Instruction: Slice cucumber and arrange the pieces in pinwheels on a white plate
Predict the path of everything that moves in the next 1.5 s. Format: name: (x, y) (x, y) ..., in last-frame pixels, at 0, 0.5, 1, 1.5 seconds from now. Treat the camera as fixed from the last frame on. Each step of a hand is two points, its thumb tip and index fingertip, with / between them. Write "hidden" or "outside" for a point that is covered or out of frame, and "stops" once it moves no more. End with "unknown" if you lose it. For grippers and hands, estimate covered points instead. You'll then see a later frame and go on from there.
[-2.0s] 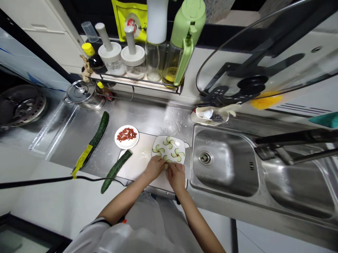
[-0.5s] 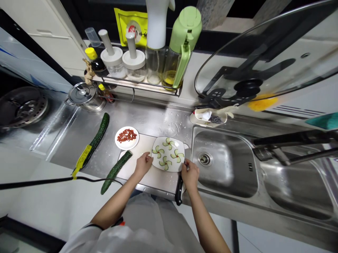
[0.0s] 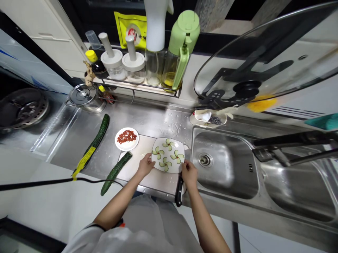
white plate with cucumber pinwheels: (168, 155) (168, 155) (163, 156) (160, 159)
left hand: (155, 162)/(154, 156) (155, 161)/(154, 154) (150, 162)/(148, 155) (146, 167)/(144, 159)
right hand: (183, 163)/(182, 161) (183, 162)/(182, 162) (178, 164)/(180, 160) (171, 172)/(180, 162)

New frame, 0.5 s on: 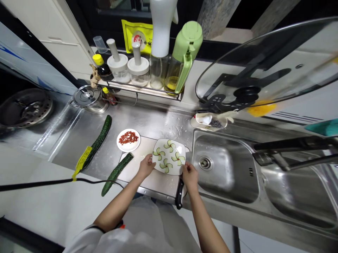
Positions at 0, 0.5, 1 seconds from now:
white plate with cucumber pinwheels: (169, 157) (165, 157) (161, 161)
left hand: (156, 163)/(155, 156) (152, 163)/(150, 157) (147, 168)/(145, 160)
right hand: (183, 164)/(183, 164) (179, 166)/(181, 162) (173, 173)/(181, 164)

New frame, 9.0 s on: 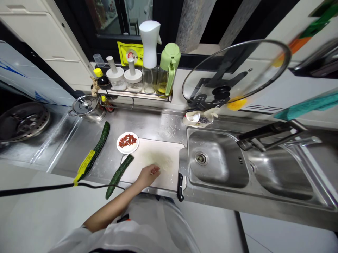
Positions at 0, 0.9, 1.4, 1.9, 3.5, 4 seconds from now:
empty white square plate: hidden hidden hidden (213, 170) (170, 132) (170, 132)
left hand: (159, 171)/(159, 170) (159, 172)/(159, 171) (157, 172)/(158, 171) (151, 172)/(151, 171) (151, 170)/(151, 169) (138, 164)/(136, 159)

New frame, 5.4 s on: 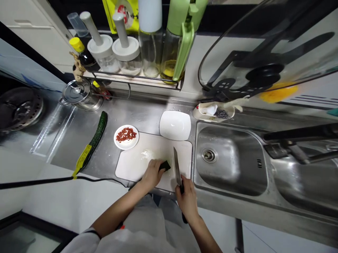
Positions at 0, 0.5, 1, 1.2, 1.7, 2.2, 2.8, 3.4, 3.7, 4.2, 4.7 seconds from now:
black-handled kitchen knife: (178, 176) (173, 173) (173, 171) (173, 179) (174, 181) (174, 182) (173, 180) (172, 176) (170, 174) (168, 171) (175, 181)
right hand: (179, 185)/(179, 175) (178, 183)/(174, 173) (182, 186)/(174, 174) (186, 198)/(175, 182) (188, 203)/(176, 186) (189, 203)/(176, 186) (186, 198)/(174, 185) (181, 188)/(172, 182) (179, 184)/(171, 179) (175, 180)/(168, 173) (188, 199)/(177, 187)

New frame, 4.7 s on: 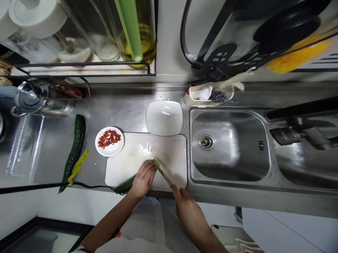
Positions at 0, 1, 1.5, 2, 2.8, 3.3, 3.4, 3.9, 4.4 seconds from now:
black-handled kitchen knife: (170, 182) (169, 183) (167, 181) (165, 177) (162, 172) (166, 176) (168, 178) (171, 185) (171, 186)
right hand: (184, 201)/(172, 187) (183, 203)/(171, 189) (180, 196)/(169, 188) (175, 190)/(167, 184) (169, 182)/(163, 175) (175, 187)/(169, 180) (178, 191)/(171, 186) (183, 203)/(173, 193) (184, 205)/(174, 194)

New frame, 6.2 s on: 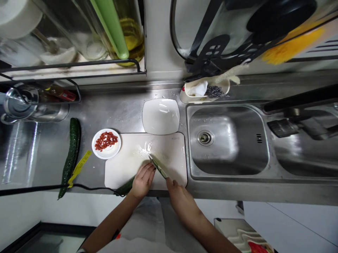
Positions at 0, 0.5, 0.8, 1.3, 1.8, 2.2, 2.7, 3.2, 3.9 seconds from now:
black-handled kitchen knife: (165, 176) (163, 173) (164, 173) (174, 162) (182, 177) (178, 181) (167, 179) (169, 184) (169, 184)
larger round cucumber slice: hidden hidden hidden (169, 161) (171, 152) stops
left hand: (153, 172)/(157, 166) (154, 173)/(157, 166) (153, 173)/(157, 166) (168, 178)/(172, 171) (175, 164)/(175, 159) (154, 165)/(156, 160) (153, 172)/(156, 166) stops
right hand: (175, 188)/(168, 184) (171, 183)/(166, 181) (172, 183)/(166, 178) (178, 176)/(175, 166) (187, 191)/(184, 179) (186, 193)/(181, 187) (180, 195)/(170, 181) (183, 202)/(171, 187) (183, 202)/(171, 187)

